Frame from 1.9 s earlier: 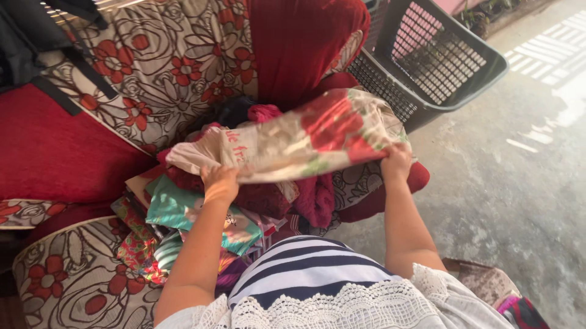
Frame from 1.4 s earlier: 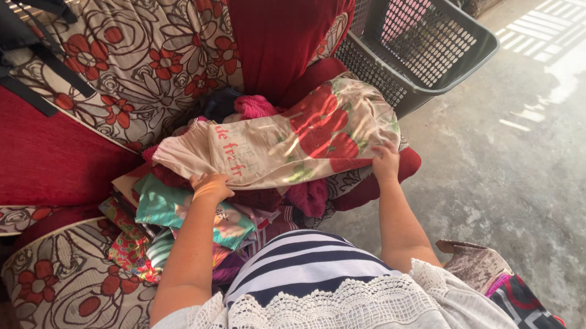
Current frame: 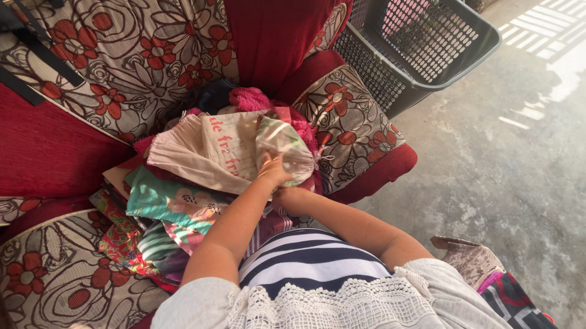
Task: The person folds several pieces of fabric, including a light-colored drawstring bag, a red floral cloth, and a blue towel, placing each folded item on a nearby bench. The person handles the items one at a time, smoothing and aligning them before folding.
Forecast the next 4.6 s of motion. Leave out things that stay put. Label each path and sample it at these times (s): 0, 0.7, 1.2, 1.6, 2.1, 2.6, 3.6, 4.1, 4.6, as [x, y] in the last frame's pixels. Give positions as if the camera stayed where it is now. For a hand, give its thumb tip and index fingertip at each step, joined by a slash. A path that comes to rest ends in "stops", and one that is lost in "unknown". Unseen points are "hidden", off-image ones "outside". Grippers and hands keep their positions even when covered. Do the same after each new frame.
cream strawberry-print drawstring bag: [240, 149] [249, 157] [260, 155] [295, 131] [319, 133] [324, 137] [316, 136] [328, 144] [344, 145]
left hand: [295, 177]/[280, 149] [210, 149]/[168, 154] [203, 138]/[171, 122] [201, 91]/[156, 68] [303, 104]/[290, 75] [339, 179]/[347, 160] [242, 137]/[239, 140] [261, 171]/[252, 172] [328, 141]/[333, 129]
right hand: [286, 208]/[280, 209] [299, 166]/[313, 140] [323, 123]/[321, 121] [408, 107]/[409, 105] [379, 130]/[391, 119] [351, 147]/[350, 134] [380, 147]/[384, 132] [370, 157]/[387, 137] [367, 164]/[369, 138]

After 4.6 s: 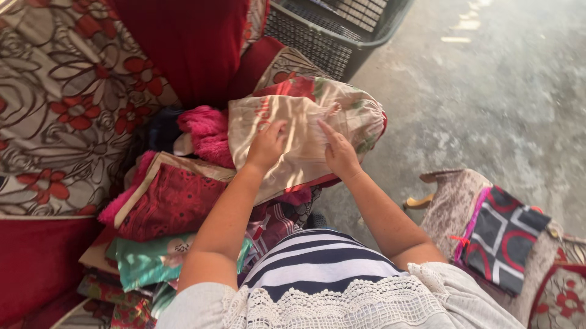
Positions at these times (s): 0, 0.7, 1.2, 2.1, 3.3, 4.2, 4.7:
cream strawberry-print drawstring bag: [300, 137] [310, 135] [296, 134] [297, 132] [299, 134] [287, 141] [288, 141]
left hand: [283, 138]/[283, 124] [289, 103]/[286, 94] [315, 134]/[309, 112] [259, 150]/[242, 134] [183, 126]/[181, 113] [251, 152]/[239, 145] [234, 159]/[215, 157]
right hand: [330, 147]/[321, 121] [367, 125]/[360, 101] [357, 129]/[364, 103] [356, 121]/[361, 117] [404, 95]/[390, 92] [351, 123]/[363, 111] [348, 116]/[356, 110]

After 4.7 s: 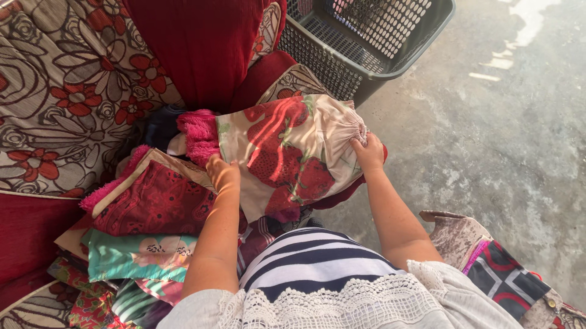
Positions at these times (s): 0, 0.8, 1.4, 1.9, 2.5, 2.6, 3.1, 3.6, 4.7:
cream strawberry-print drawstring bag: [288, 154] [284, 151] [273, 147] [273, 146] [266, 141] [268, 143] [287, 117] [295, 124] [325, 128]
left hand: [234, 161]/[218, 156] [223, 158]/[209, 150] [325, 163]/[314, 140] [300, 154]/[303, 141] [303, 155]/[306, 138] [296, 150]/[302, 133] [232, 72]/[236, 55] [267, 185]/[269, 176] [295, 93]/[294, 83]
right hand: [351, 139]/[361, 135] [346, 135]/[366, 125] [325, 141]/[322, 134] [334, 136]/[330, 135] [318, 142]/[312, 136] [314, 144]/[309, 134] [337, 76]/[331, 65] [349, 163]/[338, 156] [354, 154]/[360, 147]

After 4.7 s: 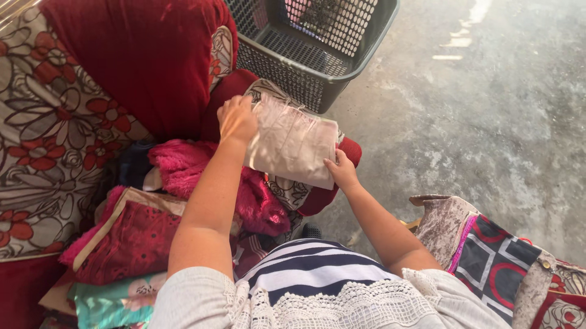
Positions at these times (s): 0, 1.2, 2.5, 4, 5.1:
cream strawberry-print drawstring bag: [291, 142] [277, 145] [280, 142] [263, 160] [350, 170]
left hand: [253, 114]/[249, 103] [243, 152]/[228, 149] [308, 183]/[309, 159] [247, 170]/[228, 155] [304, 166]/[310, 160]
right hand: [326, 161]/[330, 151] [300, 172]/[305, 147] [323, 174]/[318, 166] [284, 155]/[277, 144] [398, 185]/[392, 178]

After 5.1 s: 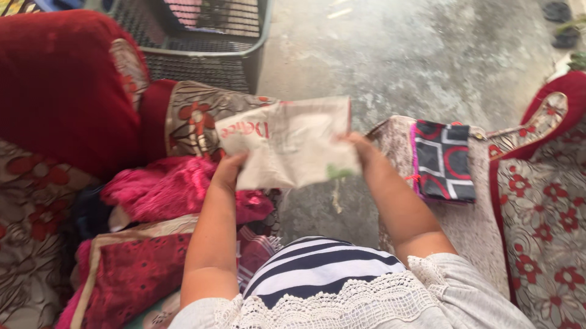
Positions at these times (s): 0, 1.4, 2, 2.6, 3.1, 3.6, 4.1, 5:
cream strawberry-print drawstring bag: [288, 143] [440, 146] [447, 125] [470, 125] [480, 114] [467, 120] [460, 131] [461, 125]
left hand: [245, 157]/[249, 149] [357, 144]/[366, 139] [377, 128]/[385, 126] [392, 125]/[402, 118] [398, 118]/[409, 122] [392, 131]/[397, 127] [384, 148]/[394, 145] [389, 131]/[396, 128]
right hand: [335, 139]/[328, 135] [421, 190]/[416, 186] [421, 182]/[425, 179] [434, 184]/[436, 182] [436, 179]/[437, 178] [423, 180]/[425, 184] [410, 189]/[415, 194] [407, 196]/[424, 201]

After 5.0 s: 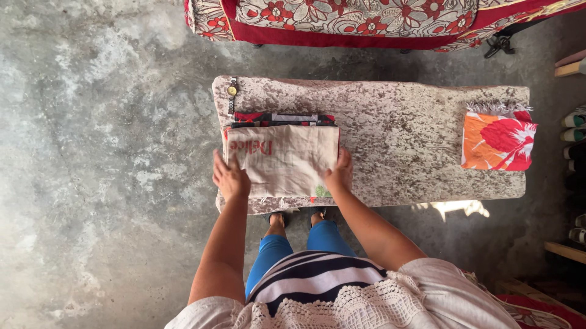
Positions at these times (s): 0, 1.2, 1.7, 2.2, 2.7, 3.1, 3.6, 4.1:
cream strawberry-print drawstring bag: [282, 161] [282, 154] [263, 144] stops
left hand: [241, 171]/[237, 155] [252, 173]/[243, 151] [243, 164]/[228, 144] [215, 153]/[184, 137] [219, 183]/[188, 180] [228, 230]/[196, 232] outside outside
right hand: [327, 167]/[338, 148] [318, 179]/[315, 155] [295, 152]/[294, 127] [276, 118]/[278, 87] [253, 135]/[242, 107] [239, 177]/[222, 152] [206, 300]/[178, 282] outside

